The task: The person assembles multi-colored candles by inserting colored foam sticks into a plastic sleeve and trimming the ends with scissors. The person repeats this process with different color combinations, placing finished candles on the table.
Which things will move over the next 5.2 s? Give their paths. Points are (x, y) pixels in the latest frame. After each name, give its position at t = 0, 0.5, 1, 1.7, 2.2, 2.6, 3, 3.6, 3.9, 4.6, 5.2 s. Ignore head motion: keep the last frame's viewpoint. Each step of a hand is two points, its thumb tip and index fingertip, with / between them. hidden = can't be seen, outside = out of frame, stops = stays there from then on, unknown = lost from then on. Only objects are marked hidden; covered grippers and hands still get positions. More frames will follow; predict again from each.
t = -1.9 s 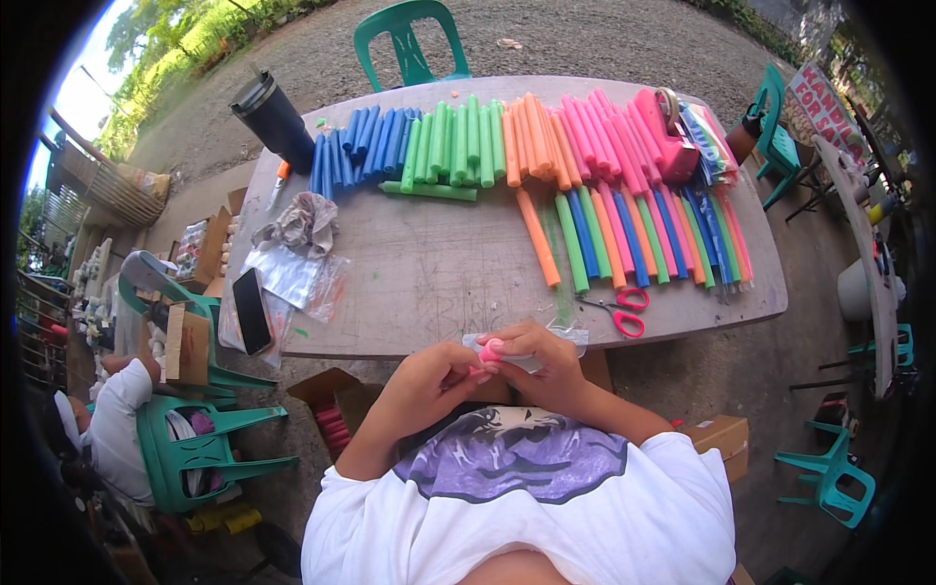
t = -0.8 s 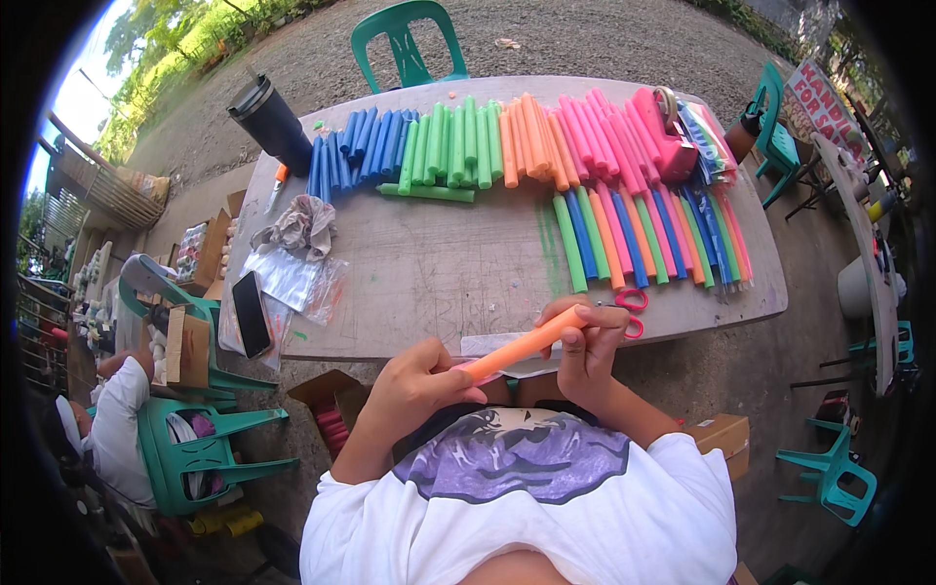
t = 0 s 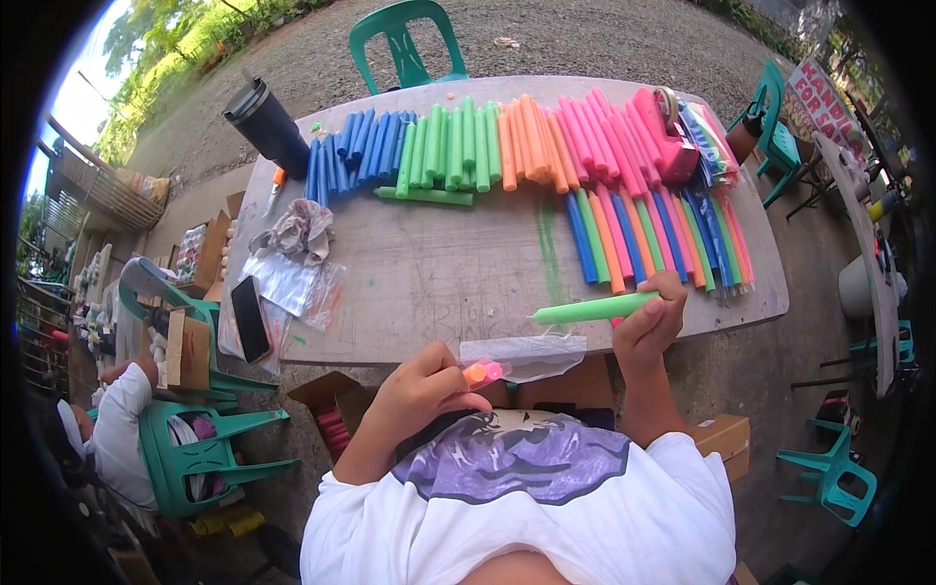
clear plastic sleeve: (490, 374) (490, 376) (490, 379) (485, 384) (482, 388) (500, 387) (477, 384) (497, 367) (536, 333) (754, 260) (739, 227)
pink candle stick: (493, 371) (495, 372) (498, 373) (494, 380) (492, 384) (511, 386) (508, 382) (528, 353) (568, 333) (732, 278) (747, 227)
orange candle stick: (474, 374) (477, 371) (478, 372) (478, 371) (485, 381) (492, 390) (488, 373) (508, 352) (552, 322) (737, 271) (740, 227)
green candle stick: (594, 310) (514, 370) (465, 380) hidden hidden hidden (464, 373) (489, 359) (529, 324) (749, 261) (731, 225)
blue candle stick: (581, 238) (581, 238) (581, 238) (547, 363) (520, 350) (506, 363) (439, 350) (472, 371) (506, 326) (760, 250) (723, 226)
left hand: (487, 412)/(470, 389) (491, 416)/(479, 393) (489, 418)/(464, 395) (481, 408)/(458, 398) (488, 427)/(456, 402) (500, 416)/(465, 401) (460, 371)/(432, 372) (459, 366)/(440, 282) (500, 383)/(501, 332) (449, 325)/(449, 283) (353, 294)/(335, 272)
right hand: (644, 292)/(643, 282) (532, 368)/(537, 345) (577, 283)/(595, 264) (608, 331)/(600, 322) (556, 335)/(548, 307) (514, 382)/(501, 337) (497, 422)/(465, 316) (490, 377)/(478, 351) (524, 349)/(518, 318) (776, 289)/(776, 286) (729, 275)/(733, 254)

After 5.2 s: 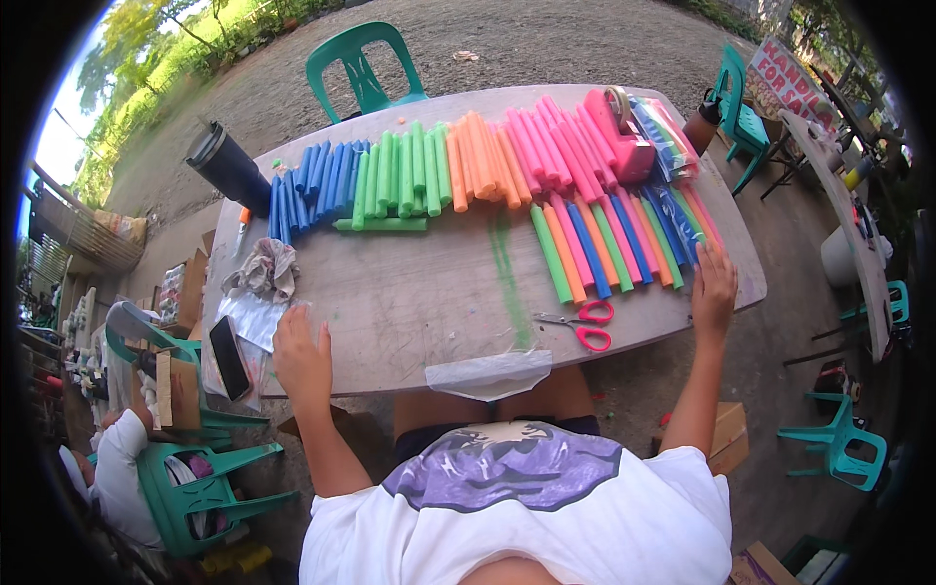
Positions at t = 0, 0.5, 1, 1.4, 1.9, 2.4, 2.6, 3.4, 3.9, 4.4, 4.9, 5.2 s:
clear plastic sleeve: hidden (287, 318) (271, 316) (267, 317) (440, 380) (482, 385) (480, 379) (469, 400) (473, 417) (470, 419) (446, 403) (454, 413)
left hand: (322, 328)/(303, 308) (290, 332)/(283, 321) (287, 324)/(278, 319) (280, 327)/(274, 327) (393, 395)/(380, 383) (477, 407)/(474, 333) (476, 377)/(467, 327) (455, 390)/(459, 371) (463, 420)/(454, 404) (466, 405)/(434, 411) (419, 387)/(387, 411) (443, 396)/(419, 401)
right hand: (699, 267)/(700, 246) (698, 264)/(709, 238) (694, 265)/(705, 241) (670, 269)/(676, 248) (508, 380)/(494, 328) (487, 373)/(492, 367) (486, 370)/(487, 362) (485, 385)/(483, 379) (484, 410)/(477, 401) (486, 403)/(481, 388) (568, 288)/(576, 280) (574, 287)/(580, 266)

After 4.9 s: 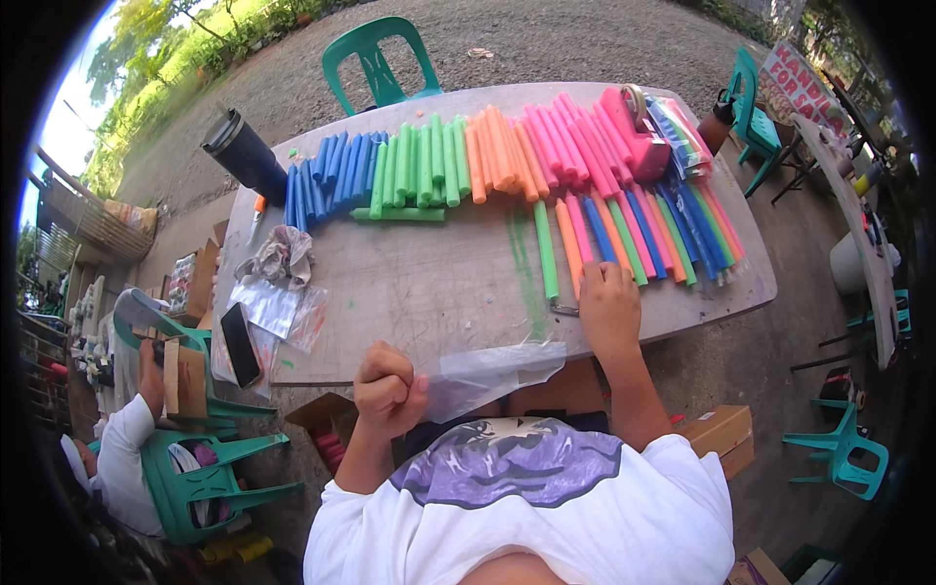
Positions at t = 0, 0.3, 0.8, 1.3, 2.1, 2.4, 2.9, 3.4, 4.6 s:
clear plastic sleeve: (461, 392) (469, 402) (463, 384) (448, 379) (471, 376) (469, 387) (484, 403) (463, 389) (480, 381)
pink candle stick: (581, 230) (580, 235) (526, 360) (445, 379) (471, 370) (479, 372) (502, 385) (468, 386) (493, 375)
orange candle stick: (569, 246) (569, 246) (569, 246) (538, 244) (532, 354) (463, 383) (484, 391) (460, 391) (477, 377)
green candle stick: (546, 250) (546, 250) (546, 250) (546, 250) (546, 250) (546, 250) (546, 250) (543, 237) (467, 391)
blue candle stick: (598, 231) (598, 231) (598, 231) (598, 231) (598, 231) (598, 231) (598, 231) (598, 231) (616, 239)
left hand: (434, 374)/(401, 398) (458, 385)/(433, 389) (481, 411)/(459, 402) (475, 428)/(457, 414) (476, 419)/(470, 406) (476, 425)/(465, 415) (467, 425)/(458, 408) (471, 422)/(456, 410) (478, 420)/(472, 406)
right hand: (582, 282)/(590, 274) (588, 281)/(594, 260) (604, 330)/(601, 310) (520, 308)/(528, 278) (570, 335)/(575, 300) (481, 403)/(471, 367) (486, 416)/(471, 382) (560, 268)/(568, 248) (648, 251)/(650, 251)

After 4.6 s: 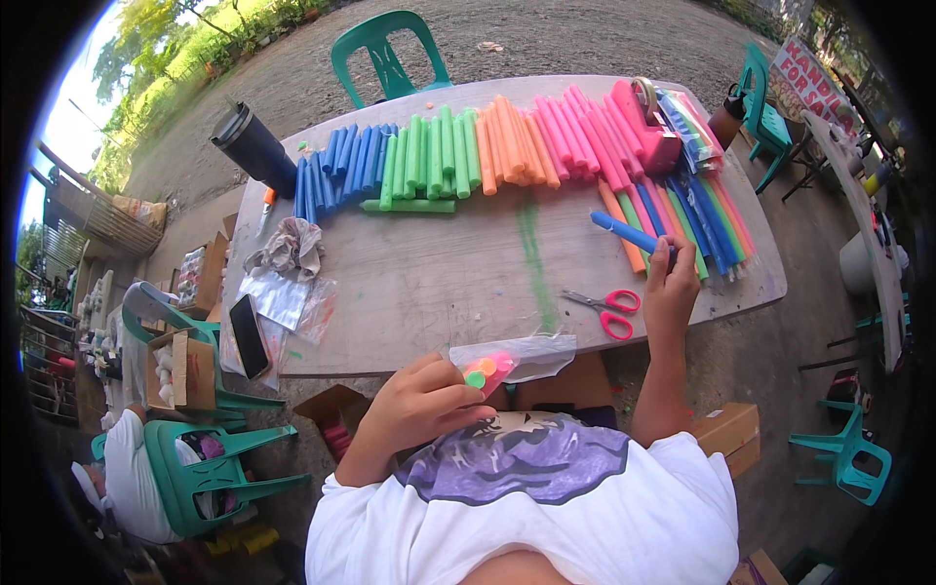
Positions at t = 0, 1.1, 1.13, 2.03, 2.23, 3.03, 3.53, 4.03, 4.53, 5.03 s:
clear plastic sleeve: (488, 373) (490, 372) (490, 372) (482, 370) (470, 372) (481, 357) (524, 365) (519, 395) (524, 380) (504, 367)
pink candle stick: (502, 366) (499, 374) (498, 373) (497, 367) (483, 369) (521, 347) (552, 369) (569, 407) (557, 395) (526, 378)
orange candle stick: (486, 369) hidden hidden hidden hidden (499, 345) (547, 357) (553, 405) (540, 390) (513, 372)
green candle stick: (475, 380) hidden hidden hidden hidden (478, 354) (529, 351) (530, 364) (530, 379) (499, 361)
blue candle stick: (627, 233) (515, 343) (514, 343) (520, 341) (509, 336) (455, 357) (495, 369) (502, 391) (503, 374) (475, 358)
left hand: (486, 412)/(480, 398) (484, 391)/(471, 364) (483, 390)/(472, 364) (483, 379)/(469, 351) (490, 392)/(449, 342) (487, 376)/(402, 295) (499, 400)/(505, 371) (490, 404)/(499, 367) (495, 415)/(502, 390) (476, 408)/(479, 393)
right hand: (659, 245)/(661, 245) (542, 309)/(558, 276) (531, 311)/(559, 265) (534, 353)/(557, 283) (526, 334)/(545, 283) (480, 382)/(481, 369) (580, 355)/(560, 311) (561, 395)/(557, 380) (562, 350)/(568, 339) (617, 315)/(626, 290)

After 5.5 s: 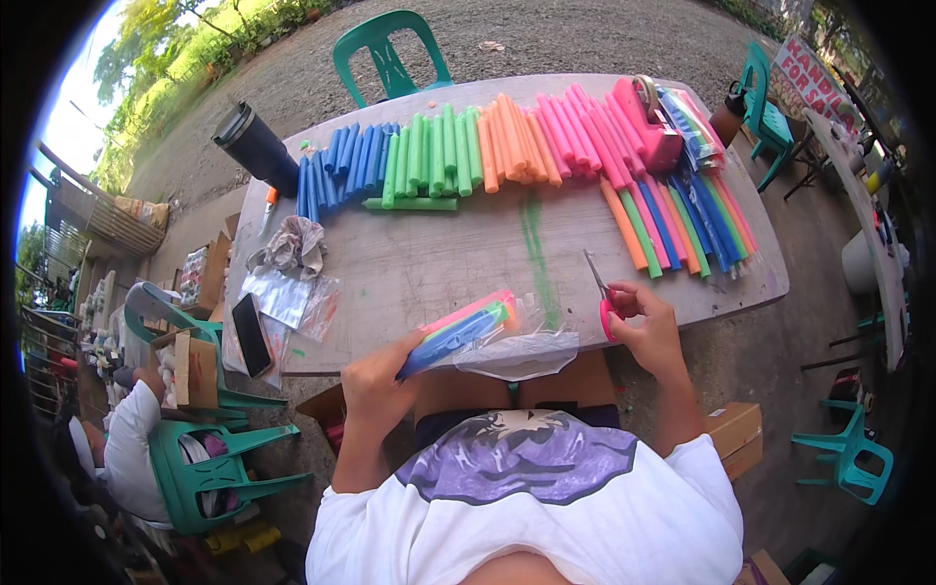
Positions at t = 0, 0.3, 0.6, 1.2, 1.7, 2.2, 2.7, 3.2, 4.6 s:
pink-handled scissors: (604, 297) (537, 338) (527, 338) (555, 317) (613, 279) stops
clear plastic sleeve: (458, 331) (446, 308) (445, 308) (447, 305) (492, 341) (505, 373) (508, 381) (487, 368) (507, 375)
pink candle stick: (465, 312) (440, 296) (434, 296) (444, 290) (523, 345) (525, 388) (521, 397) (500, 380) (517, 393)
orange candle stick: (490, 309) (445, 302) (443, 302) (473, 324) (501, 345) (510, 380) (508, 386) (497, 368) (508, 389)
green candle stick: (475, 320) (452, 304) (455, 304) (451, 298) (479, 328) (503, 359) (502, 366) (508, 347) (495, 383)
blue candle stick: (448, 342) (449, 323) (455, 320) (447, 317) (458, 335) (481, 359) (478, 365) (471, 364) (496, 359)
left hand: (418, 363)/(420, 333) (406, 349)/(409, 315) (403, 347)/(412, 310) (402, 339)/(407, 308) (477, 386)/(480, 376) (466, 408)/(466, 397) (460, 414)/(465, 395) (444, 404)/(454, 377) (480, 388)/(479, 356)
right hand: (607, 317)/(608, 293) (532, 360)/(534, 322) (514, 360)/(521, 323) (549, 334)/(556, 307) (531, 357)/(545, 263) (565, 365)/(556, 331) (577, 365)/(570, 353) (593, 298)/(596, 281) (517, 356)/(516, 325)

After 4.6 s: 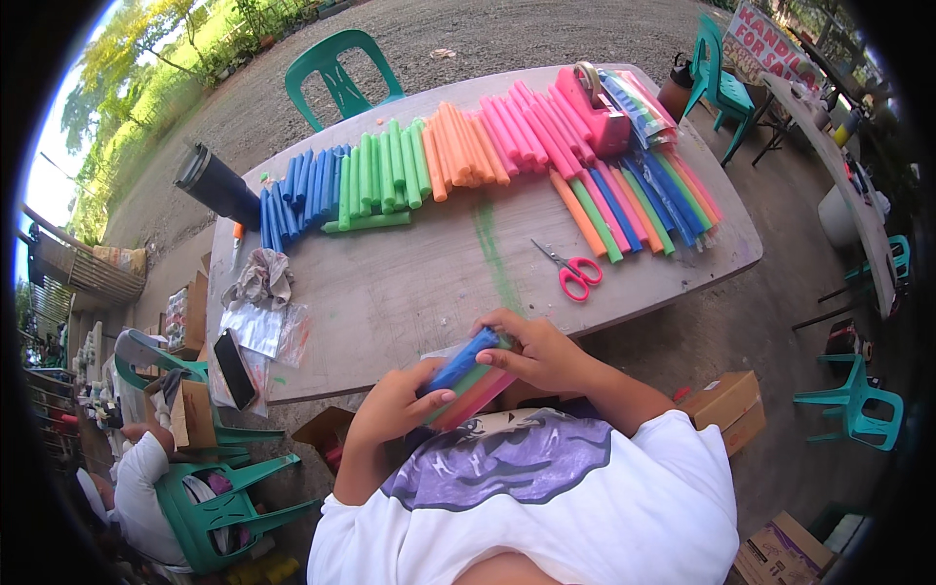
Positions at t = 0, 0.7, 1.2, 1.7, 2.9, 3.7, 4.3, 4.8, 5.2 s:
clear plastic sleeve: (471, 379) (734, 181) (683, 188) (691, 190) stops
pink candle stick: (483, 395) (722, 196) (692, 177) (705, 184) stops
orange candle stick: (472, 392) (728, 187) (687, 180) (698, 187) stops
green candle stick: (461, 388) (732, 177) (680, 184) (691, 191) stops
blue candle stick: (458, 364) (740, 168) (683, 193) stops
clear plastic sleeve: hidden hidden hidden hidden (265, 326) (454, 377) (477, 390) (446, 396) (464, 402)
left hand: (452, 394)/(450, 363) (410, 365)/(411, 341) (418, 362)/(418, 338) (418, 365)/(416, 341) (283, 333)/(277, 331) (345, 387)/(369, 367) (464, 394)/(464, 376) (456, 419)/(435, 419) (459, 411)/(433, 416)
right hand: (481, 359)/(479, 328) (763, 188)/(770, 186) (720, 229)/(728, 210) (707, 233)/(714, 215) (677, 242)/(681, 225) (514, 332)/(516, 310) (488, 381)/(485, 367) (523, 323)/(521, 302) (615, 278)/(627, 255)

